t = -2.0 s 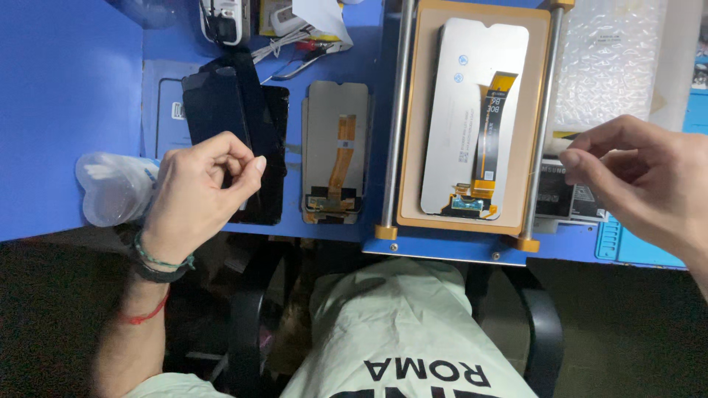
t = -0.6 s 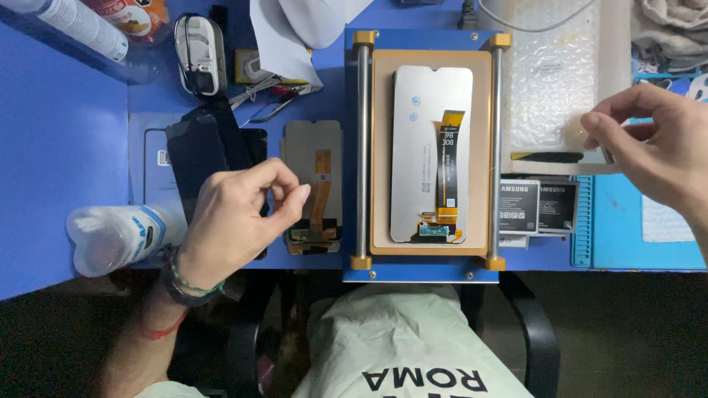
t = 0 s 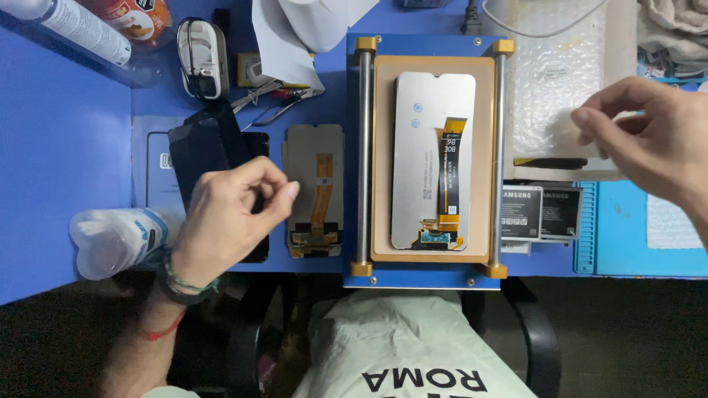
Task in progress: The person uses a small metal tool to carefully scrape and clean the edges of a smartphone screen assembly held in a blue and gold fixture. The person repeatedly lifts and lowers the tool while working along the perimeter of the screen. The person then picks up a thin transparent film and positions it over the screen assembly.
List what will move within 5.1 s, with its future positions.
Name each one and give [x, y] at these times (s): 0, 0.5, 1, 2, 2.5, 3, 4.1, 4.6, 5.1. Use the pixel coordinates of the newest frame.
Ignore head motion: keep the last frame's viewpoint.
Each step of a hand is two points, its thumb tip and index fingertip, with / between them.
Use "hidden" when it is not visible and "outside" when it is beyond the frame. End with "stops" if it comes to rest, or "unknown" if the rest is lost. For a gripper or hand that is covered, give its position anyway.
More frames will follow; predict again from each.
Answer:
small metal rod tool: [601, 149] [561, 170] [576, 157] [581, 118] [564, 123] [607, 83] [592, 89] [594, 88] [592, 127]
left hand: [295, 191]/[279, 202] [248, 156]/[237, 173] [260, 154]/[245, 171] [260, 139]/[248, 158] [242, 130]/[230, 145] [296, 134]/[280, 152] [265, 98]/[251, 120] [261, 98]/[248, 119] [248, 47]/[233, 71]
right hand: [577, 113]/[583, 119] [536, 142]/[543, 146] [548, 122]/[553, 127] [553, 81]/[559, 89] [539, 92]/[547, 102] [585, 39]/[593, 52] [569, 49]/[577, 60] [568, 47]/[578, 59] [566, 90]/[572, 97]

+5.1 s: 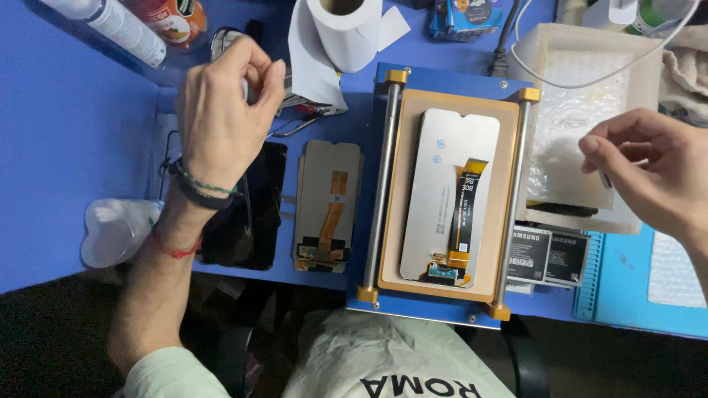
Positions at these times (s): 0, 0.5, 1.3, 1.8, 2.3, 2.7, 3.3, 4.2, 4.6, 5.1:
small metal rod tool: [604, 177] [598, 194] [597, 225] [589, 238] [592, 242] [586, 251] [610, 265] [620, 254] [625, 246] [625, 243]
left hand: [279, 63]/[261, 84] [293, 46]/[272, 66] [296, 82]/[274, 103] [277, 110]/[256, 128] [259, 167]/[240, 185] [260, 201]/[243, 218] [279, 240]/[261, 254] [297, 294]/[276, 308] [298, 301]/[279, 312] [303, 286]/[284, 296]
right hand: [582, 137]/[588, 144] [579, 154]/[583, 161] [580, 183]/[583, 194] [562, 198]/[569, 207] [567, 201]/[575, 213] [559, 214]/[568, 225] [581, 226]/[588, 234] [590, 216]/[597, 222] [596, 204]/[603, 210] [598, 201]/[604, 207]

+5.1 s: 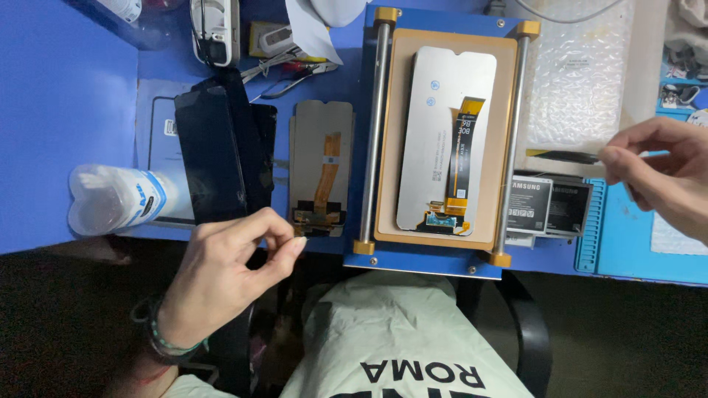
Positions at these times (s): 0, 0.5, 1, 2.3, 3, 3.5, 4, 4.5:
silver phone display panel with black and orange flex cable: [446, 142] [446, 142] [446, 142] [446, 142] [448, 141] [455, 139] [457, 140] [461, 139]
small metal rod tool: [629, 191] [625, 206] [610, 211] [619, 173] [620, 179] [656, 176] [624, 160] [621, 110]
thin cutting wire: [337, 229] [347, 215] [356, 201] [331, 159] [324, 154] hidden hidden hidden
left hand: [301, 245]/[281, 255] [294, 236]/[278, 250] [254, 201]/[242, 215] [237, 148]/[225, 168] [238, 143]/[226, 164] [288, 159]/[273, 174] [265, 122]/[246, 141] [272, 70]/[253, 91]
right hand: [601, 150]/[608, 156] [597, 164]/[605, 170] [585, 170]/[589, 175] [594, 126]/[602, 134] [592, 135]/[601, 139] [634, 127]/[647, 128] [600, 118]/[607, 123] [604, 60]/[615, 76]

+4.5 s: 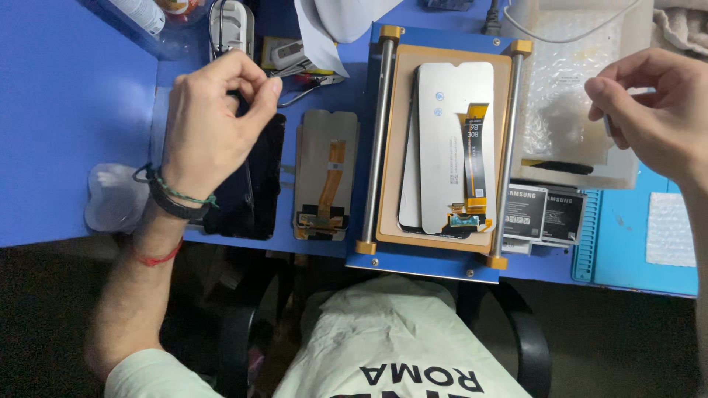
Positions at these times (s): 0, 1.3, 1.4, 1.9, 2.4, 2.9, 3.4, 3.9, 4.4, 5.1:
silver phone display panel with black and orange flex cable: [456, 148] [473, 147] [472, 148] [462, 149] [462, 146] [462, 146] [470, 139] [465, 148] stops
small metal rod tool: [607, 124] [690, 131] [685, 137] [661, 142] hidden hidden hidden hidden hidden hidden
thin cutting wire: hidden hidden hidden [367, 76] [368, 75] [360, 81] [366, 56] [365, 70] [363, 88] [360, 87]
left hand: [279, 81]/[260, 100] [354, 40]/[328, 61] [354, 41]/[330, 59] [322, 63]/[307, 78] [313, 61]/[303, 75] [303, 66]/[300, 74] [345, 42]/[328, 50] [371, 56]/[346, 66] [344, 69]/[323, 77] [341, 67]/[314, 73]
right hand: [589, 77]/[600, 92] [680, 76]/[678, 100] [671, 88]/[675, 115] [651, 91]/[646, 117] [600, 104]/[614, 59] [581, 140]/[591, 69] [630, 87]/[629, 79] [593, 108]/[591, 102] [520, 97]/[531, 94] [521, 91]/[513, 62]

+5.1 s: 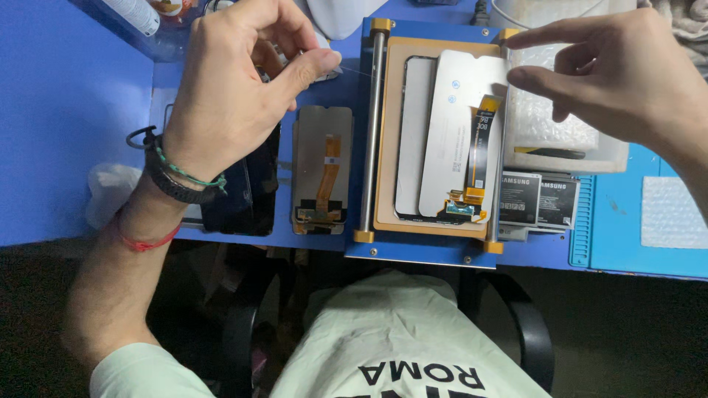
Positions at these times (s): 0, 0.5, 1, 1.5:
silver phone display panel with black and orange flex cable: [462, 136] [466, 134] [478, 129] [484, 126]
small metal rod tool: hidden hidden [594, 106] [580, 110]
right hand: [517, 76]/[509, 48] [507, 63]/[514, 65] [512, 65]/[535, 59] [522, 60]/[519, 48]

